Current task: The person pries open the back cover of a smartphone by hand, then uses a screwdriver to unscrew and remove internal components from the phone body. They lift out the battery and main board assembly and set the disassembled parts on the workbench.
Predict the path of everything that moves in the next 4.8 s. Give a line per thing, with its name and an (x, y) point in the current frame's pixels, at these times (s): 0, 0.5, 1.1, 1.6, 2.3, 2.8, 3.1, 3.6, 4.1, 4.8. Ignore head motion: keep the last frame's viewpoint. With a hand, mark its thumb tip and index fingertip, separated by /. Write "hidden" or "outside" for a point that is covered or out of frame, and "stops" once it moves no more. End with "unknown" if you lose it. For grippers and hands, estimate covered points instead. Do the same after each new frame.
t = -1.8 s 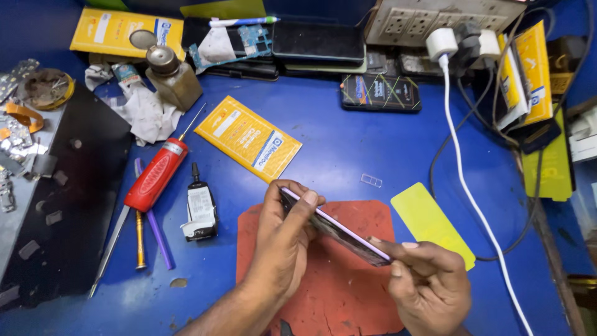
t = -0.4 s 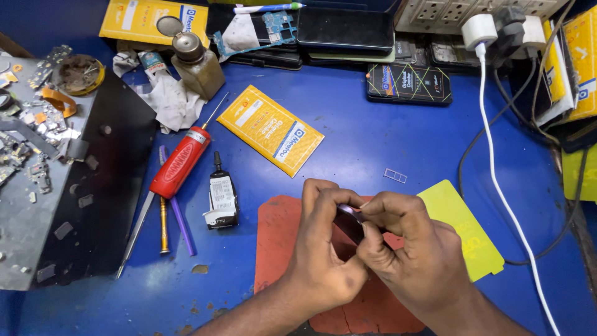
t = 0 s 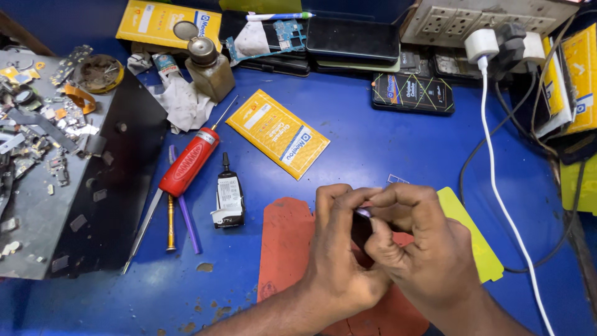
smartphone body: (360, 227) (398, 232) (416, 236) (426, 226) (367, 208) (373, 207) (373, 202) (373, 201) (375, 199) (380, 243)
purple phone back cover: (364, 215) (398, 224) (418, 226) (437, 201) (369, 201) (375, 201) (373, 195) (374, 195) (376, 195) (387, 244)
left hand: (390, 243)/(373, 185) (391, 243)/(418, 199) (413, 252)/(424, 190) (420, 254)/(420, 179) (360, 183)/(330, 162) (379, 194)/(344, 166) (380, 192)/(347, 156) (381, 201)/(347, 159) (381, 204)/(352, 156) (386, 197)/(409, 163)
right hand: (370, 219)/(391, 192) (423, 242)/(444, 226) (437, 239)/(454, 216) (457, 203)/(466, 185) (420, 245)/(447, 245) (413, 239)/(439, 238) (413, 238)/(429, 227) (397, 232)/(416, 223) (397, 234)/(420, 226) (434, 248)/(421, 211)

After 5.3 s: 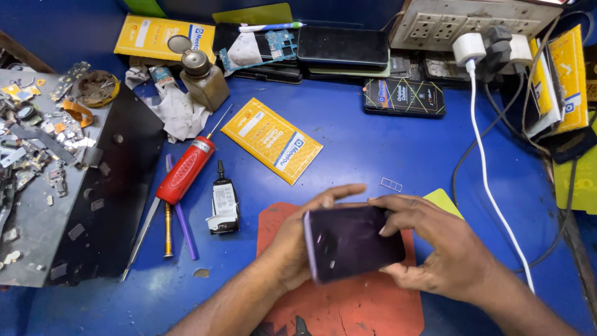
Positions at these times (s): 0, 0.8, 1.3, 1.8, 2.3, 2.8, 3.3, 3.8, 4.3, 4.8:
smartphone body: (354, 245) (352, 214) (350, 224) (355, 219) (361, 231) (361, 237) (362, 233) (367, 235) (368, 229) (352, 235)
purple phone back cover: (354, 243) (356, 208) (354, 209) (359, 209) (368, 216) (369, 219) (363, 219) (368, 217) (370, 224) (353, 231)
left hand: (334, 200)/(360, 184) (376, 249)/(321, 153) (365, 246)/(325, 157) (363, 245)/(336, 158) (371, 249)/(345, 164) (370, 251)/(344, 165) (375, 247)/(341, 166) (374, 247)/(343, 166) (365, 253)/(350, 165) (336, 231)/(339, 199)
right hand: (388, 268)/(388, 229) (382, 267)/(373, 215) (385, 261)/(371, 216) (370, 258)/(364, 205) (384, 263)/(366, 211) (385, 260)/(364, 211) (381, 252)/(362, 208) (384, 250)/(362, 207) (374, 270)/(371, 210) (361, 266)/(359, 212)

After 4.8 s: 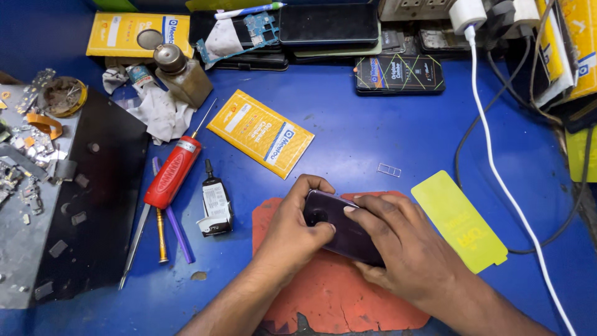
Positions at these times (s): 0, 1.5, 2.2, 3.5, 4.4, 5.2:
smartphone body: (345, 232) (349, 230) (353, 229) (351, 266) (359, 262) (359, 262)
purple phone back cover: (347, 229) (351, 224) (378, 189) (335, 133) stops
small gold screwdriver: (161, 234) (161, 234) (161, 234) (161, 234) (145, 262) (476, 278)
left hand: (329, 228)/(331, 194) (330, 224)/(336, 191) (302, 180)/(336, 188) (323, 306)/(321, 246) (138, 292)/(122, 281) (330, 296)/(321, 229)
right hand: (358, 264)/(350, 209) (363, 268)/(350, 219) (406, 220)/(384, 180) (351, 135)/(340, 112) (436, 196)/(437, 187) (455, 284)/(482, 258)

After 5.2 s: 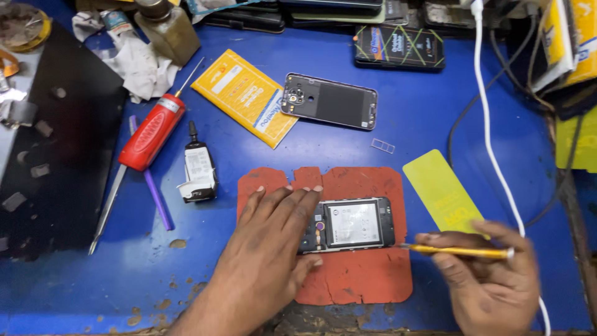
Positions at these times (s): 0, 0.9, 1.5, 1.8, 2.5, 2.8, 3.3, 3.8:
small gold screwdriver: (459, 251) (382, 261) (353, 264) (346, 260) (346, 258) (346, 261) (347, 259) (361, 271)
left hand: (315, 262)/(311, 192) (318, 260)/(313, 195) (318, 261)/(311, 195) (319, 261)/(312, 195) (318, 262)/(311, 197) (317, 267)/(311, 201) (315, 271)/(318, 237) (331, 276)/(331, 255)
right hand: (440, 255)/(470, 229) (366, 264)/(384, 237) (340, 290)/(348, 269) (358, 270)/(351, 256) (364, 270)/(349, 257) (354, 270)/(341, 262) (364, 268)/(351, 254) (366, 276)/(370, 256)

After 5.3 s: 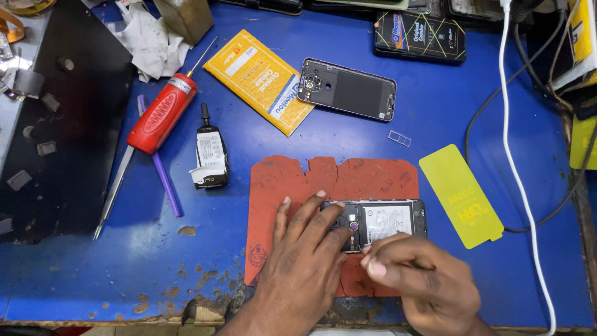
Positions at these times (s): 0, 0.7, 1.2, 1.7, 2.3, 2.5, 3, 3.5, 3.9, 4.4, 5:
small gold screwdriver: (368, 259) (375, 254) (388, 262) (361, 254) (345, 256) (346, 254) (344, 245) (349, 247) (357, 253) (359, 253) (323, 260)
left hand: (340, 261)/(347, 230) (341, 263)/(347, 233) (336, 260)/(334, 249) (319, 256)/(321, 245) (315, 260)/(317, 251) (316, 259)/(318, 249) (316, 258)/(318, 251) (317, 260)/(320, 248) (321, 262)/(320, 256) (313, 263)/(313, 249) (315, 258)/(315, 245)
right hand: (382, 268)/(375, 261) (383, 262)/(385, 245) (388, 265)/(395, 244) (366, 262)/(370, 244) (373, 270)/(351, 254) (366, 264)/(352, 254) (359, 272)/(347, 254) (370, 259)/(352, 250) (380, 260)/(364, 242) (364, 257)/(366, 233) (345, 270)/(325, 266)

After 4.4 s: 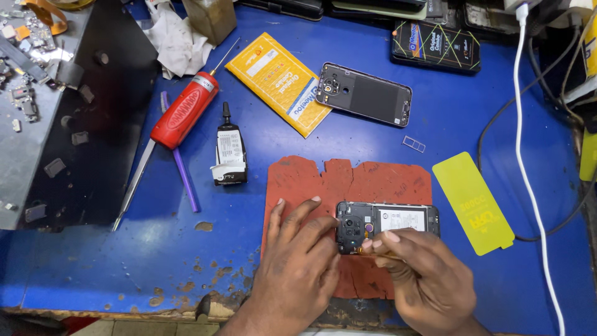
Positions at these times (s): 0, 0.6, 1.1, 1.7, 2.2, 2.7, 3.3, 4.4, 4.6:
small gold screwdriver: (381, 253) (346, 259) (346, 246) (348, 253) (355, 249) (374, 244) (352, 237) (339, 225) (338, 224)
left hand: (333, 262)/(333, 249) (334, 258)/(334, 245) (329, 258)/(333, 244) (327, 262)/(335, 246) (331, 249)/(336, 237) (330, 248)/(333, 239) (327, 240)/(321, 240) (328, 208)/(331, 201) (326, 219)/(325, 211)
right hand: (385, 257)/(389, 234) (366, 270)/(350, 264) (375, 266)/(354, 250) (375, 258)/(357, 245) (375, 259)/(364, 244) (382, 247)/(385, 225) (351, 255)/(357, 229) (356, 242)/(343, 226) (356, 241)/(342, 227)

